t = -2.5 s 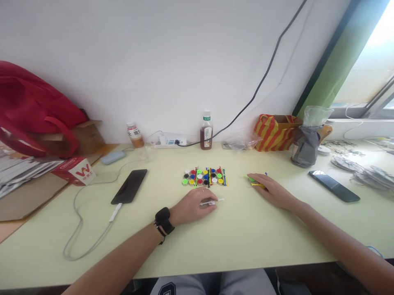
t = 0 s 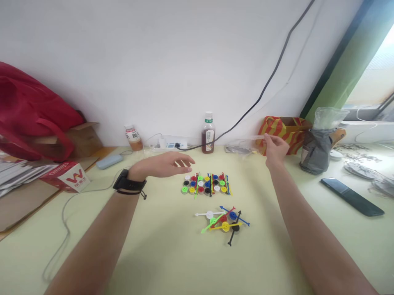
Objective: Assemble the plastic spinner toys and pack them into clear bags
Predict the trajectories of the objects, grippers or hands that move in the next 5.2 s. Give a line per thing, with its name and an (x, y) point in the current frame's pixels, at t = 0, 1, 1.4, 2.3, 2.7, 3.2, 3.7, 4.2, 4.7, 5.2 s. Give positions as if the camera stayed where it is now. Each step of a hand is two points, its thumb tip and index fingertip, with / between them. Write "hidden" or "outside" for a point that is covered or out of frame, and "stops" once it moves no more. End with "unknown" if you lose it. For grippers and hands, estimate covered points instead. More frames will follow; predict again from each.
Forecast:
small clear plastic bag: (247, 145) (216, 173) (211, 179) (206, 174) (205, 180) (205, 181) (204, 185) (207, 188) (206, 187) (204, 174)
left hand: (193, 170)/(196, 165) (211, 167)/(208, 173) (211, 171)/(208, 176) (187, 149)/(211, 161) (206, 176)/(221, 168) (209, 173)/(224, 176) (212, 193)/(231, 174) (214, 194)/(232, 180) (209, 196)/(227, 181) (194, 177)/(206, 165)
right hand: (265, 135)/(267, 139) (215, 163)/(218, 166) (211, 166)/(214, 168) (217, 161)/(221, 158) (214, 162)/(218, 161) (218, 195)/(198, 180) (235, 213)/(199, 183) (239, 230)/(195, 199) (248, 227)/(200, 196) (228, 172)/(221, 177)

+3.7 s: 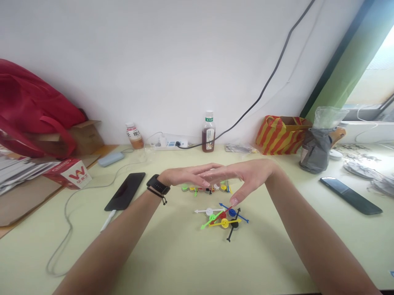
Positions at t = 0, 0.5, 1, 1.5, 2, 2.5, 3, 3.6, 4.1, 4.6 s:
white plastic spinner arrow: (209, 211) (209, 211) (209, 211) (209, 211) (208, 208) (206, 205) (225, 141) (194, 175) (193, 176) (192, 177)
green plastic spinner arrow: (212, 218) (212, 218) (212, 218) (212, 218) (212, 218) (212, 218) (212, 218) (212, 218) (208, 217) (218, 169)
small clear plastic bag: (204, 180) (205, 183) (204, 182) (203, 170) (198, 165) (197, 163) (201, 166) (200, 170) (198, 172) (197, 173)
left hand: (212, 189)/(230, 171) (213, 190)/(231, 178) (208, 192)/(226, 179) (193, 175)/(206, 163) (188, 174)/(198, 155) (188, 170)/(199, 155) (192, 169)/(207, 158) (193, 168)/(211, 161) (194, 170)/(210, 164) (193, 171)/(209, 165)
right hand: (234, 208)/(199, 180) (237, 225)/(195, 195) (246, 222)/(200, 192) (227, 169)/(220, 175) (201, 220)/(201, 216) (197, 205)/(194, 204) (233, 132)/(234, 131) (223, 166)/(224, 168) (221, 218)/(219, 215) (232, 163)/(230, 164)

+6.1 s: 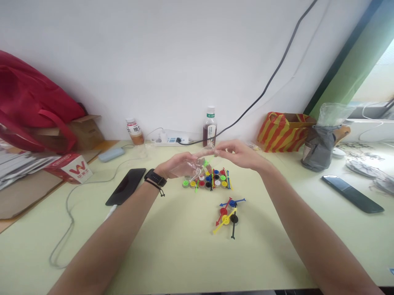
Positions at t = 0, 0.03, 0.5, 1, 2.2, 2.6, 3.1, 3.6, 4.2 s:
white plastic spinner arrow: (198, 170) (198, 170) (198, 173) (193, 163) hidden hidden hidden hidden hidden
green plastic spinner arrow: (206, 163) (206, 163) (204, 164) (196, 154) (201, 161) (200, 161) (201, 160) (201, 156) (213, 163)
red plastic spinner arrow: (223, 211) (223, 211) (223, 211) (223, 211) (230, 146) (225, 147) (218, 162) (215, 172) (220, 167)
small clear plastic bag: (203, 166) (203, 166) (203, 168) (198, 156) (207, 168) (207, 168) (209, 169) (210, 167) (214, 162)
left hand: (199, 159)/(215, 154) (199, 159)/(216, 154) (202, 148)/(218, 163) (198, 143)/(203, 154) (208, 169)/(211, 164) (208, 171)/(211, 164) (210, 170)/(212, 163) (211, 164)/(212, 157) (212, 165)/(218, 148)
right hand: (215, 152)/(213, 157) (215, 151)/(213, 158) (223, 154)/(224, 155) (230, 189)/(229, 185) (237, 141)/(236, 142) (234, 142)/(233, 143) (228, 156)/(224, 152) (221, 151)/(225, 156) (228, 145)/(226, 147)

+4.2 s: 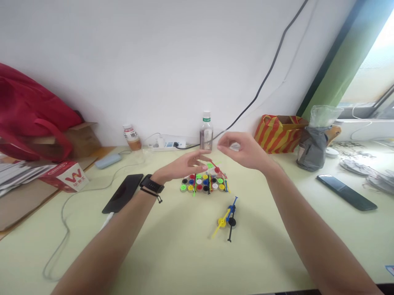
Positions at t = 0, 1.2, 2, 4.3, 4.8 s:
green plastic spinner arrow: (209, 166) (196, 198) (198, 200) hidden hidden
red plastic spinner arrow: (217, 170) (205, 199) (208, 201) hidden hidden
yellow plastic spinner arrow: (222, 222) hidden (203, 177) hidden hidden
blue plastic spinner arrow: (232, 209) (232, 209) (232, 209) (200, 188) (198, 197)
small clear plastic bag: (211, 166) (204, 187) (203, 190) (201, 198) (200, 198)
left hand: (209, 169)/(214, 152) (210, 204)/(210, 190) (213, 206)/(210, 196) (215, 209)/(211, 201) (215, 207)/(209, 202)
right hand: (223, 149)/(221, 151) (219, 227)/(223, 237) (207, 167)/(209, 170) (212, 186)/(211, 188) (213, 184)/(206, 195)

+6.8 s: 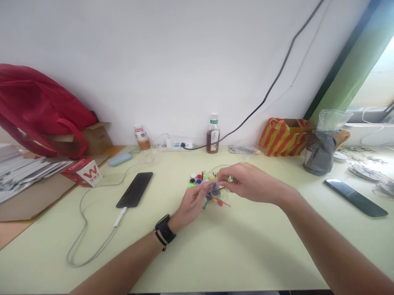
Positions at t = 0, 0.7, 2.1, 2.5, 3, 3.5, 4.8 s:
green plastic spinner arrow: hidden hidden (212, 219) (219, 225) (220, 223) (221, 220) (220, 227)
red plastic spinner arrow: (220, 202) (214, 201) (218, 221) (226, 226) (227, 222) (227, 220) (227, 226)
blue plastic spinner arrow: (214, 191) (205, 193) (207, 209) (214, 216) (215, 213) (214, 212) (214, 217)
black plastic spinner arrow: (215, 192) (210, 191) (215, 207) (221, 212) (222, 209) (222, 207) (222, 212)
small clear plastic bag: (215, 195) (211, 192) (215, 208) (219, 212) (220, 210) (221, 209) (221, 214)
left hand: (209, 185)/(220, 182) (201, 177)/(210, 175) (213, 188)/(219, 191) (213, 192)/(212, 190) (207, 188)/(211, 187) (212, 188)/(212, 191) (214, 195)/(214, 194)
right hand: (225, 184)/(226, 192) (221, 187)/(222, 177) (227, 192)/(227, 195) (228, 192)/(226, 189) (235, 188)/(229, 189) (236, 184)/(230, 183) (227, 195)/(226, 196)

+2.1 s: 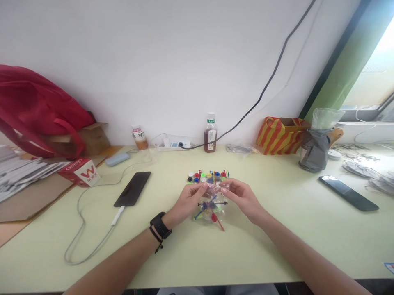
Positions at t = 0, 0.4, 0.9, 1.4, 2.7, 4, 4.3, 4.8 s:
green plastic spinner arrow: (208, 216) (215, 221) (216, 220) (217, 217) (217, 224) (217, 213) (216, 211) (215, 206)
red plastic spinner arrow: (214, 218) (222, 222) (223, 219) (223, 217) (223, 222) (222, 212) (222, 209) (221, 206)
blue plastic spinner arrow: (204, 206) (210, 213) (211, 211) (211, 210) (211, 214) (211, 205) (211, 203) (210, 201)
black plastic spinner arrow: (212, 205) (217, 209) (218, 207) (218, 205) (218, 209) (218, 201) (218, 198) (216, 196)
small clear plastic bag: (211, 206) (215, 209) (217, 207) (217, 206) (217, 212) (217, 204) (217, 203) (216, 201)
left hand: (210, 186)/(216, 189) (210, 189)/(209, 188) (204, 186)/(207, 185) (208, 186)/(209, 189) (211, 192)/(210, 192) (207, 190)/(208, 188) stops
right hand: (223, 190)/(223, 192) (224, 190)/(222, 186) (230, 185)/(225, 186) (231, 182)/(226, 181) (223, 193)/(222, 194) (228, 188)/(225, 188) (227, 188)/(223, 185) (228, 188)/(224, 189)

